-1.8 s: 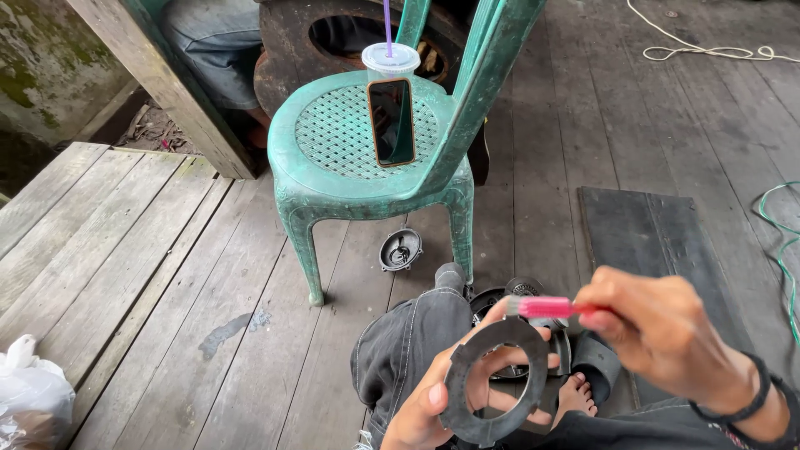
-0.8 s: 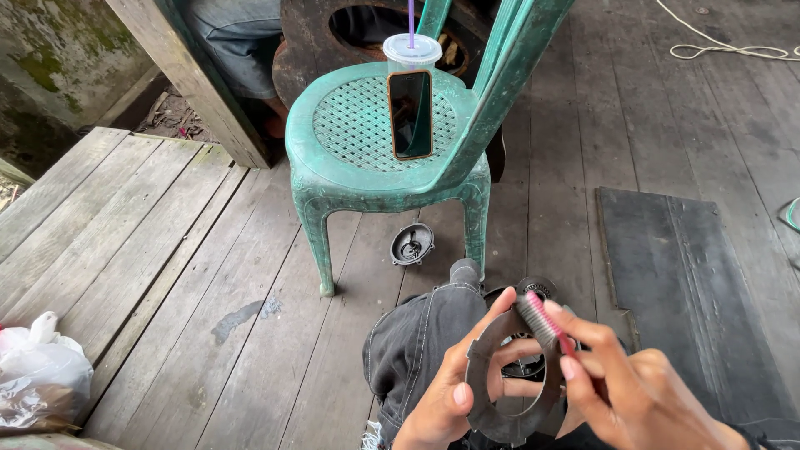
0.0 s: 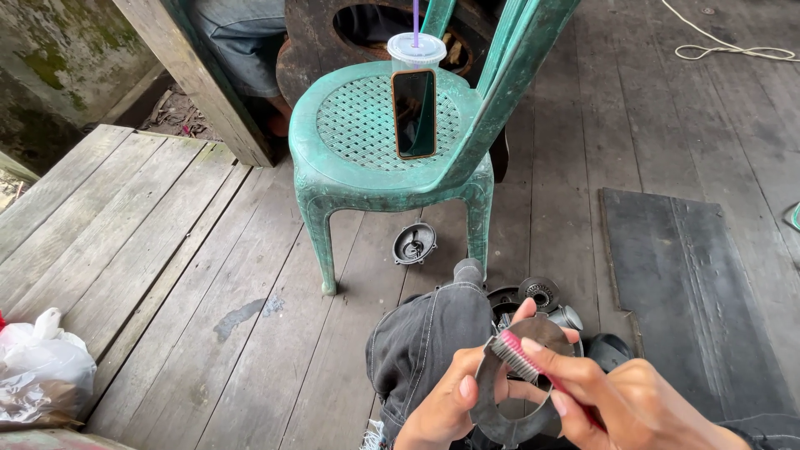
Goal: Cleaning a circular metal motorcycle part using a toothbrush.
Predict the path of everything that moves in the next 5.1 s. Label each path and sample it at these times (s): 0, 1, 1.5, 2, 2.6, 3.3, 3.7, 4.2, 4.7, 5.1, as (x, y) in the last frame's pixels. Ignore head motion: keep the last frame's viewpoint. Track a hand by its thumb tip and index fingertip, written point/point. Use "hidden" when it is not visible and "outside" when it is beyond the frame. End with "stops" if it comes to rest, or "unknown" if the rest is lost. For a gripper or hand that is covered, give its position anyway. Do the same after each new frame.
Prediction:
red and pink toothbrush: (565, 392) (551, 413) (574, 374) (579, 353) (586, 374) (549, 413) (586, 383) (594, 382) (592, 391) (563, 408)
left hand: (472, 377)/(538, 309) (467, 368)/(542, 300) (475, 371)/(545, 303) (474, 389)/(540, 313) (451, 361)/(557, 346) (461, 377)/(565, 339) (460, 356)/(559, 317) (468, 356)/(561, 331) (471, 386)/(566, 358) (470, 393)/(568, 362)
right hand: (573, 400)/(533, 347) (564, 414)/(525, 372) (573, 377)/(545, 321) (582, 368)/(563, 305) (589, 384)/(577, 335) (569, 418)/(524, 377) (601, 379)/(574, 345) (602, 381)/(579, 333) (602, 397)/(566, 345) (591, 417)/(547, 369)

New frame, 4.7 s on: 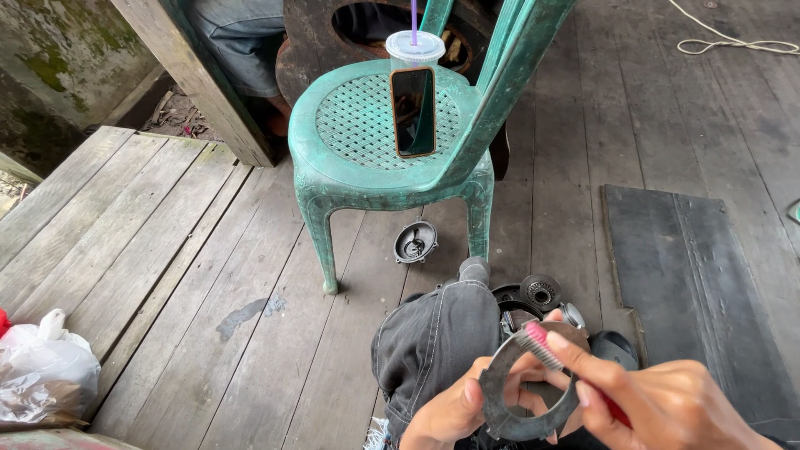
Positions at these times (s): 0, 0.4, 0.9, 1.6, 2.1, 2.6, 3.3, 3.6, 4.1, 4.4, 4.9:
flat metal clutch plate ring: (534, 381) (532, 380) (533, 380) (536, 383) (535, 382) (532, 380) (527, 378) (513, 376) (486, 377) (470, 393) (507, 375)
red and pink toothbrush: (590, 387) (561, 404) (554, 413) (590, 389) (581, 394) (572, 400) (590, 398) (617, 397) (628, 397) (613, 377) (593, 392)
left hand: (468, 384)/(564, 354) (466, 390)/(565, 358) (465, 385)/(567, 363) (472, 389)/(560, 337) (466, 386)/(565, 352) (465, 383)/(553, 382) (462, 384)/(551, 311) (462, 383)/(537, 308) (434, 393)/(499, 301) (422, 424)/(484, 315) (451, 397)/(521, 303)
right hand: (600, 393)/(564, 342) (590, 413)/(544, 366) (578, 423)/(536, 382) (597, 390)/(565, 344) (591, 401)/(551, 356) (587, 405)/(550, 368) (596, 399)/(565, 354) (616, 398)/(592, 347) (609, 378)/(594, 336) (598, 367)/(584, 319) (592, 404)/(590, 346)

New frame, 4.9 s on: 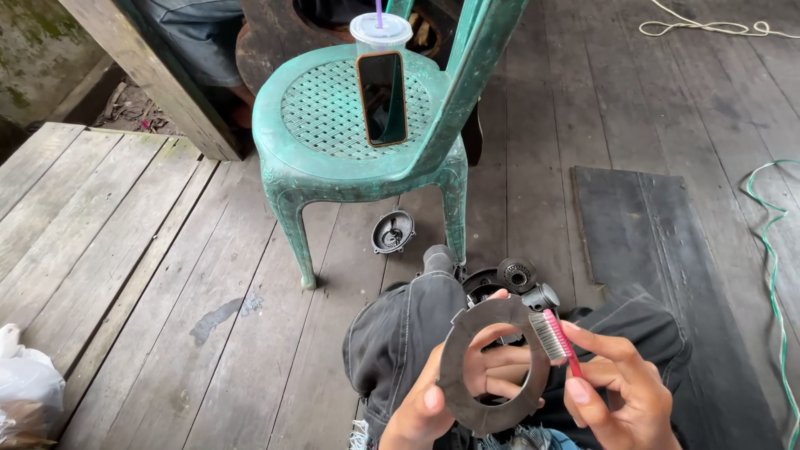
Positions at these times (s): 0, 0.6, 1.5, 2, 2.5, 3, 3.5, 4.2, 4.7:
flat metal clutch plate ring: (494, 365) (501, 359) (457, 382) (466, 398) (486, 403) (530, 396) (496, 390) (495, 378) (500, 366)
red and pink toothbrush: (576, 373) (592, 394) (602, 407) (599, 407) (586, 403) (602, 425) (584, 417) (592, 415) (594, 411)
left hand: (441, 393)/(503, 292) (462, 402)/(509, 283) (438, 410)/(462, 303) (464, 403)/(474, 326) (477, 419)/(495, 328) (499, 443)/(528, 319) (479, 426)/(488, 312) outside/(485, 296) (489, 448)/(478, 283)
right hand: (576, 385)/(571, 328) (596, 393)/(593, 338) (604, 405)/(608, 348) (602, 392)/(605, 339) (592, 389)/(594, 337) (599, 432)/(602, 398) (570, 418)/(577, 382) (574, 409)/(570, 396) (575, 405)/(573, 392)

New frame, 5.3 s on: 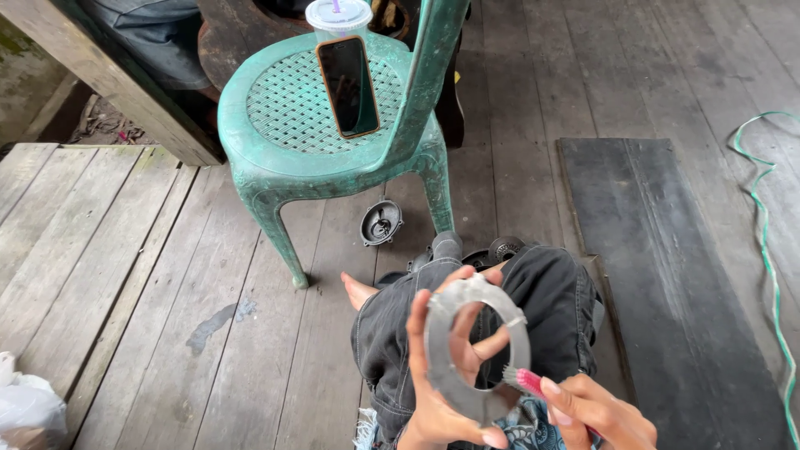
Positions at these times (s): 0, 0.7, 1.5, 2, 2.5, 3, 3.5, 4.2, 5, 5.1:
flat metal clutch plate ring: (476, 350) (487, 345) (499, 370) (503, 369) (497, 367) (511, 382) (520, 382) (519, 381) (526, 382) (538, 384)
red and pink toothbrush: (570, 415) (577, 418) (593, 382) (585, 387) (584, 398) (586, 375) (591, 370) stops
left hand: (500, 446)/(428, 292) (509, 439)/(438, 285) (511, 428)/(476, 297) (503, 445)/(485, 297) (500, 446)/(480, 298) outside/(502, 310) outside/(515, 316) outside/(514, 315) outside/(519, 314) outside/(531, 323)
right hand: (551, 401)/(546, 390) (551, 404)/(545, 392) (570, 371)/(565, 359) (567, 375)/(566, 370) (565, 386)/(564, 380) (565, 361)/(567, 352) (572, 353)/(573, 345) (575, 348)/(576, 339) (565, 356)/(564, 348) (568, 351)/(571, 346)

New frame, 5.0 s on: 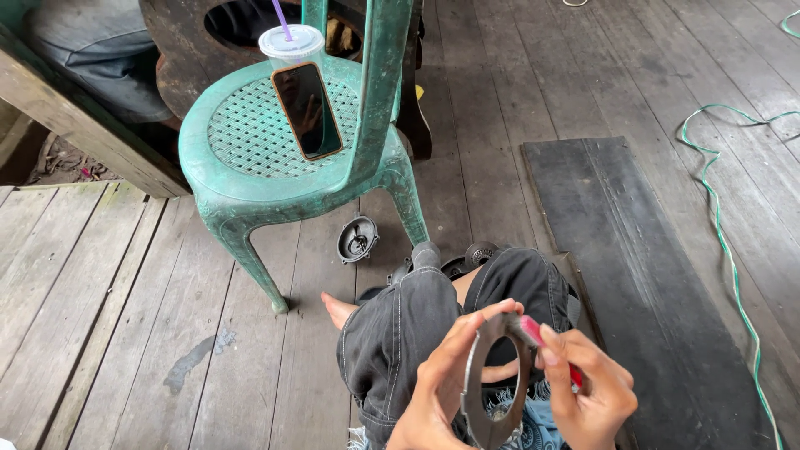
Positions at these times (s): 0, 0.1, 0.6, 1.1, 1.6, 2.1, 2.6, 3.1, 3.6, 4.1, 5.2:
flat metal clutch plate ring: (498, 380) (509, 381) (508, 392) (509, 403) (517, 412) (522, 411) (520, 398) (513, 391) (511, 387) (522, 390) (524, 384)
red and pink toothbrush: (562, 361) (566, 359) (562, 384) (554, 419) (565, 408) (579, 409) (566, 428) (541, 438) (543, 423) (555, 404) (559, 405)
left hand: outside/(488, 315) outside/(500, 322) outside/(501, 326) outside/(506, 335) outside/(514, 351) (516, 372)/(531, 361) (525, 414)/(530, 350) (524, 430)/(510, 326) (510, 392)/(517, 338) (517, 416)/(522, 335) (532, 421)/(521, 322)
right hand: (542, 351)/(540, 344) (545, 347)/(547, 341) (535, 369)/(537, 368) (523, 414)/(525, 406) (538, 396)/(543, 394) (547, 395)/(549, 393) (534, 416)/(536, 416) (520, 426)/(525, 434) (523, 411)/(523, 409) (529, 393)/(533, 392) (531, 401)/(533, 390)

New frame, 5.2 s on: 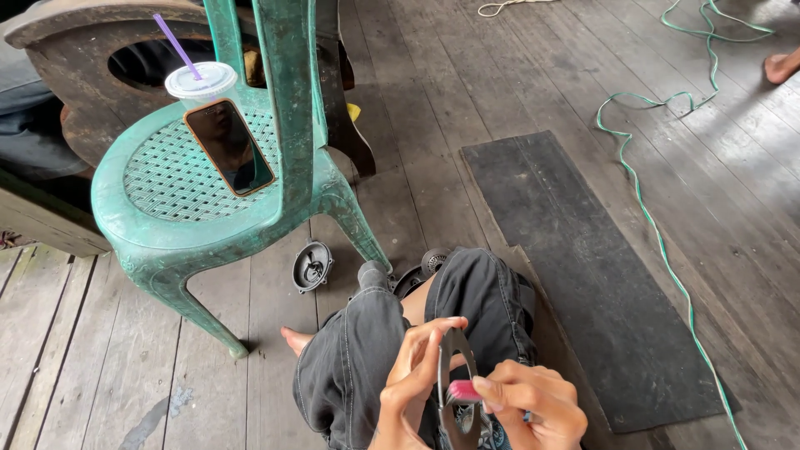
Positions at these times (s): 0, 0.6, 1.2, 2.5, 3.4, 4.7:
flat metal clutch plate ring: (459, 390) (458, 381) (445, 371) (414, 382) (421, 385) (426, 403)
red and pink toothbrush: (502, 402) (508, 421) (510, 429) (508, 405) (505, 396) (507, 383)
left hand: (470, 426)/(450, 329) outside/(441, 314) (491, 448)/(407, 313) (423, 405)/(369, 334) (447, 416)/(383, 339) outside/(415, 332)
right hand: (478, 403)/(476, 393) (479, 426)/(481, 413) (483, 428)/(487, 422) (487, 402)/(483, 392) (489, 393)/(481, 381) (490, 381)/(486, 372)

